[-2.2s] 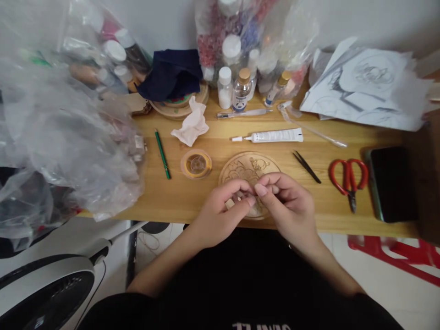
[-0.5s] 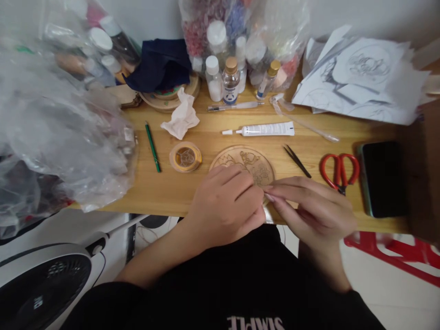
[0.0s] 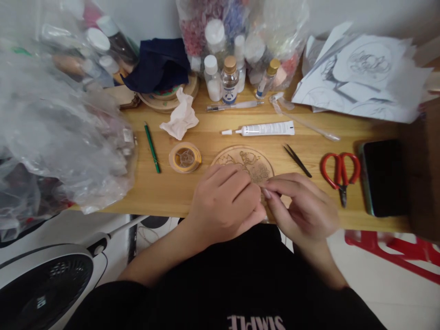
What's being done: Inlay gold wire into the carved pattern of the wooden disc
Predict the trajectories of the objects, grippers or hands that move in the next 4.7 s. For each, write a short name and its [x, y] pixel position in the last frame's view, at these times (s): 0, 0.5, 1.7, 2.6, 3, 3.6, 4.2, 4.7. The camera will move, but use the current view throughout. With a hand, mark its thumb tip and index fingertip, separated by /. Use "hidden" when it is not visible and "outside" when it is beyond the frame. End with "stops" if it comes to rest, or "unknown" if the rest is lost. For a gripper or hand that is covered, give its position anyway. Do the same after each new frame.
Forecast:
spool of gold wire: [184, 158] [184, 158] [184, 158] [184, 158] [181, 162] [183, 192] [190, 171] [193, 156]
thin strand of gold wire: [261, 188] [254, 186] hidden hidden hidden [136, 191] [147, 184] hidden
left hand: [257, 190]/[252, 204] [247, 190]/[244, 201] [203, 190]/[208, 188] [190, 200]/[196, 197] [140, 189]/[145, 183] [66, 185]/[121, 167] [119, 178]/[130, 174] [162, 193]/[163, 195]
right hand: [263, 192]/[259, 189] [257, 190]/[253, 186] [212, 140]/[214, 145] [222, 166]/[224, 165] [167, 173]/[165, 151] [179, 206]/[161, 188] [189, 180]/[167, 170] [198, 161]/[174, 163]

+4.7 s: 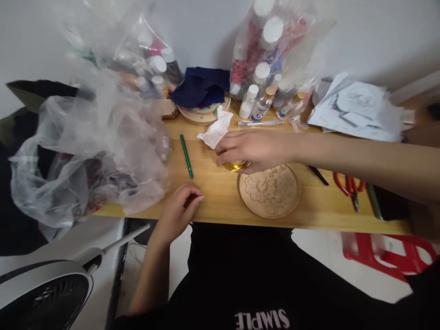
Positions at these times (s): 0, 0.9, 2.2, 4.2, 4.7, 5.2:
spool of gold wire: [234, 162] [235, 152] stops
red-handled scissors: [351, 186] [351, 186] [351, 186] hidden [201, 185] [212, 190]
right hand: [239, 167]/[217, 167] [209, 188]/[207, 193] [216, 190]/[215, 193] unknown

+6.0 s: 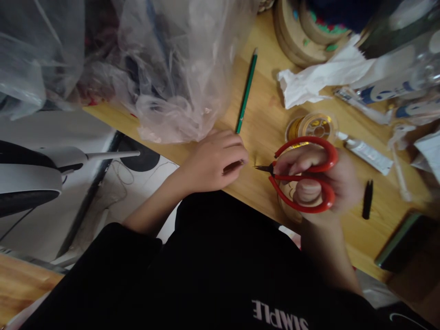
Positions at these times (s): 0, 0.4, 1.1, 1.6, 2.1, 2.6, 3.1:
right hand: [295, 186]/[287, 177] [294, 187]/[287, 179] [294, 185]/[289, 181] [280, 177]/[289, 181] [287, 175]/[295, 185] [285, 177]/[292, 184] [305, 171]/[291, 178]

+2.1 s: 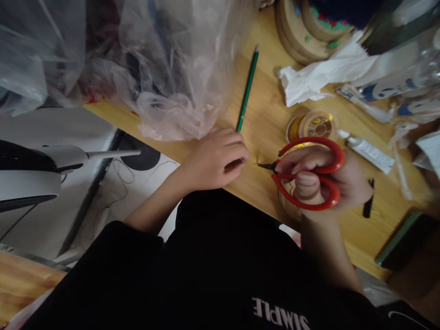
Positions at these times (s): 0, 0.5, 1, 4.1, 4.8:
spool of gold wire: [313, 126] [313, 126] hidden [286, 93] [279, 84]
red-handled scissors: [305, 172] [304, 172] [304, 170] [374, 211] [376, 211]
left hand: [241, 159]/[243, 165] [241, 159]/[243, 166] [248, 162]/[246, 163] [296, 95]/[284, 103] [321, 128]/[310, 133]
right hand: [288, 173]/[297, 182] [287, 174]/[294, 182] [307, 167]/[292, 176] [407, 217]/[398, 215] [387, 218]/[390, 212]

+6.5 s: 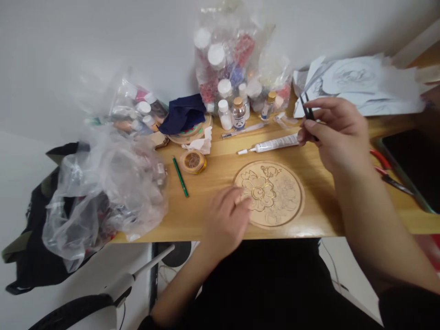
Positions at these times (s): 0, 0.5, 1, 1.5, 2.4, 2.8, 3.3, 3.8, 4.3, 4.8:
spool of gold wire: [193, 162] [193, 162] [193, 162] [193, 162] [193, 162] [193, 162] [193, 162] [167, 153] [180, 173] [189, 160]
black tweezers: [309, 115] [326, 117] [297, 122] [288, 136] [291, 137] [285, 138] [299, 132] [312, 112] stops
white glue tube: [276, 144] [276, 144] [276, 144] [275, 142] [276, 142] [272, 145] [287, 150] stops
small white glue cap: [243, 152] [243, 152] [243, 152] [246, 141] [250, 138] [247, 145] stops
left hand: [246, 206]/[249, 200] [306, 240]/[321, 226] [307, 242]/[320, 227] [304, 243]/[319, 229] [303, 240]/[318, 228] [304, 240]/[318, 228] [226, 188]/[219, 172] [176, 152]/[166, 141] [191, 178]/[180, 164] [194, 166]/[191, 150]
right hand: [299, 125]/[306, 108] [341, 101]/[313, 104] [289, 136]/[286, 114] [275, 144]/[273, 137] [276, 147]/[275, 138] [275, 152]/[272, 142] [291, 133]/[287, 128] [308, 126]/[307, 122] [307, 126]/[308, 122] [310, 125]/[310, 122]

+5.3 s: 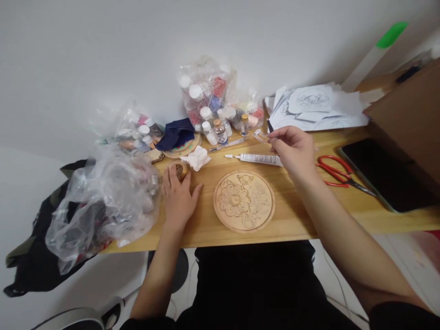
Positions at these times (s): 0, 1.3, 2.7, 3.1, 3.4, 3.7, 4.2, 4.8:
black tweezers: [271, 129] [287, 177] [287, 177] hidden hidden hidden hidden hidden
white glue tube: [261, 159] [253, 154] [274, 144] [253, 159] [248, 166] stops
small white glue cap: [229, 157] hidden [219, 170] [213, 163] [212, 162] [216, 164] [223, 172] [224, 173]
left hand: [198, 184]/[191, 174] [233, 157]/[238, 154] [223, 170]/[219, 176] [218, 161]/[215, 169] [217, 161]/[213, 170] [221, 164]/[216, 169] [227, 174]/[223, 176] [227, 175]/[225, 175]
right hand: [270, 139]/[269, 137] [266, 157]/[269, 154] [291, 117]/[283, 138] [249, 141]/[255, 152] [245, 151]/[251, 159] [242, 150]/[246, 160] stops

